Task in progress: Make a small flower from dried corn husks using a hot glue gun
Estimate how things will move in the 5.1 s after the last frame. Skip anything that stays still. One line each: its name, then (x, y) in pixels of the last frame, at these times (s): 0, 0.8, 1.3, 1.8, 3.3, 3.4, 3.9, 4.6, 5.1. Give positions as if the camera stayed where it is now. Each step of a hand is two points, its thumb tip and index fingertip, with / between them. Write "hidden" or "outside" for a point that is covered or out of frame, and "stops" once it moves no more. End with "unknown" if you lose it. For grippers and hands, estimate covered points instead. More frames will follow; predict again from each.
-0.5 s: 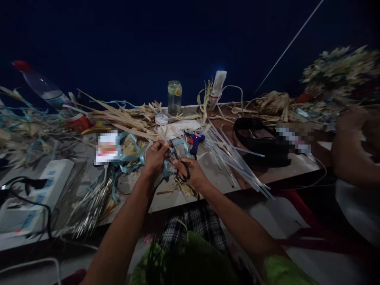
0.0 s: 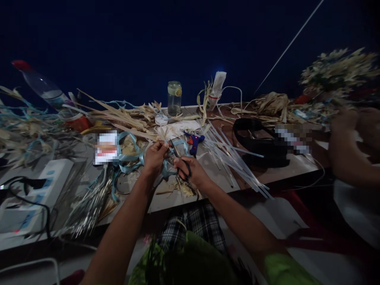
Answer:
black-handled scissors: (180, 162) (187, 150) (175, 155) (174, 157) (175, 150) stops
blue hot glue gun: (195, 141) (195, 141) (195, 141) (195, 141) (196, 140) (198, 137) (202, 144) (194, 149) (191, 149)
small corn husk flower: (164, 141) (156, 135) (158, 135) (158, 135) (161, 136) (161, 136) (156, 137) stops
left hand: (170, 144)/(168, 147) (160, 138)/(160, 141) (161, 139)/(162, 142) (160, 139)/(161, 142) (162, 140)/(163, 141) (162, 140)/(163, 141) (160, 139)/(161, 142) stops
right hand: (175, 159)/(177, 170) (179, 160)/(188, 151) (173, 162)/(177, 153) (174, 161)/(175, 150) (193, 142)/(194, 145) (196, 140)/(194, 141) (198, 146)/(192, 144) (185, 156)/(183, 155) (184, 156)/(183, 157)

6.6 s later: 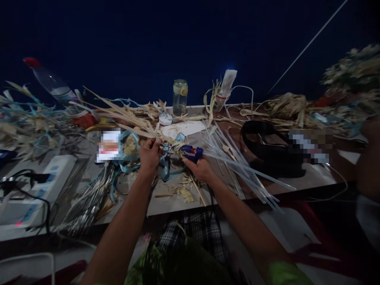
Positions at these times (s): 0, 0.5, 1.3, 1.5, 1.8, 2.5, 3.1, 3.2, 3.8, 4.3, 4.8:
blue hot glue gun: (192, 152) (192, 152) (198, 152) (201, 151) (201, 152) (189, 148) (192, 144) stops
right hand: (184, 160)/(185, 160) (183, 160)/(185, 161) (188, 158)/(186, 156) (195, 149)/(190, 152) (202, 141)/(193, 153) (191, 139)/(194, 147) (166, 145)/(167, 150) (164, 147)/(168, 151) (168, 145)/(168, 146) (164, 151)/(168, 152) (179, 138)/(174, 148)

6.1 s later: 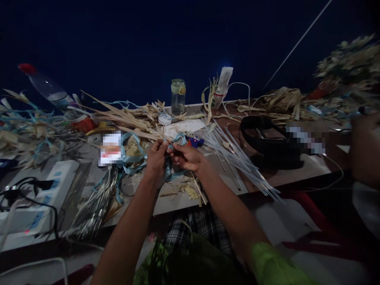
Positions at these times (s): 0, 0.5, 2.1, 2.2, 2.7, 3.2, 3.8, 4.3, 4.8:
small corn husk flower: (168, 143) (169, 145) (174, 143) (174, 144) (179, 137) (179, 123) (162, 109) stops
left hand: (168, 142)/(167, 144) (170, 144)/(168, 147) (171, 146)/(170, 148) (174, 147)/(171, 149) (177, 150)/(177, 149) (171, 147)/(169, 142) (173, 148)/(176, 154) (175, 149)/(177, 155) (172, 147)/(174, 155)
right hand: (172, 144)/(171, 151) (171, 153)/(175, 154) (177, 143)/(180, 148) (178, 141)/(178, 144) (176, 140)/(179, 141) (176, 129)/(178, 131) (164, 113)/(164, 113) (164, 118)/(163, 119) (167, 117)/(167, 117)

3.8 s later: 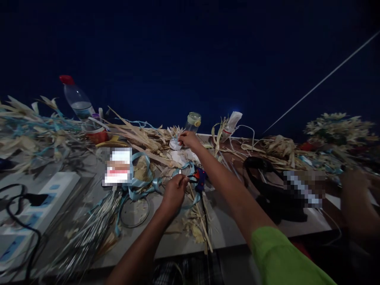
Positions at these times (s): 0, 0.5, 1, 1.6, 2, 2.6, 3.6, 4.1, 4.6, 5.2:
light blue ribbon: (146, 180) (146, 180) (146, 180) (146, 180) (146, 180) (146, 180) (177, 191) (169, 190) (164, 184) (157, 181)
left hand: (187, 178)/(188, 185) (189, 180)/(189, 187) (186, 178)/(186, 185) (182, 173)/(180, 181) (178, 172)/(179, 171) (173, 169)/(172, 165) (176, 176)/(177, 171) (147, 169)/(145, 164) (144, 181)/(143, 179) (134, 193)/(139, 186)
right hand: (179, 139)/(179, 139) (177, 142)/(176, 143) (182, 143)/(181, 143) (199, 163)/(199, 172) (195, 169)/(194, 174) (192, 175)/(195, 179) (203, 171)/(200, 178) (207, 168)/(204, 172) (207, 168)/(203, 171) (204, 168)/(201, 172)

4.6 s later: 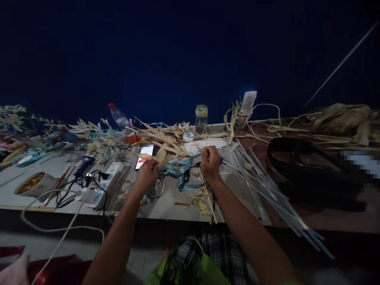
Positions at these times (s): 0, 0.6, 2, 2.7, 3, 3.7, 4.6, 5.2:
light blue ribbon: (175, 168) (171, 166) (164, 168) (162, 170) (166, 171) (177, 174) (183, 168) (186, 170)
left hand: (158, 164)/(159, 164) (153, 173)/(157, 169) (148, 175)/(146, 175) (145, 177)/(145, 180) unknown

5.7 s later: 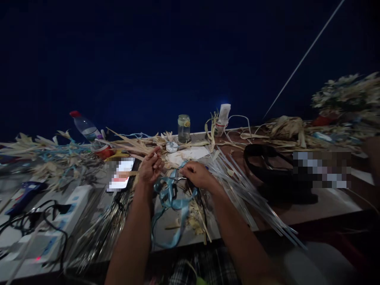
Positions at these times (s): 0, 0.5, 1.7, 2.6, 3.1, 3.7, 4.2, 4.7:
light blue ribbon: (170, 198) (173, 201) (173, 204) (173, 203) (172, 201) (172, 202) (171, 201) (175, 204)
long dried corn husk strip: hidden hidden hidden (148, 155) (148, 155) (149, 154) (157, 140) (162, 152)
left hand: (158, 155)/(159, 148) (171, 159)/(173, 154) (165, 159)/(166, 151) (154, 157)/(154, 149) (158, 157)/(159, 150) (157, 156)/(158, 157) (157, 155)/(159, 156) (170, 157)/(168, 161)

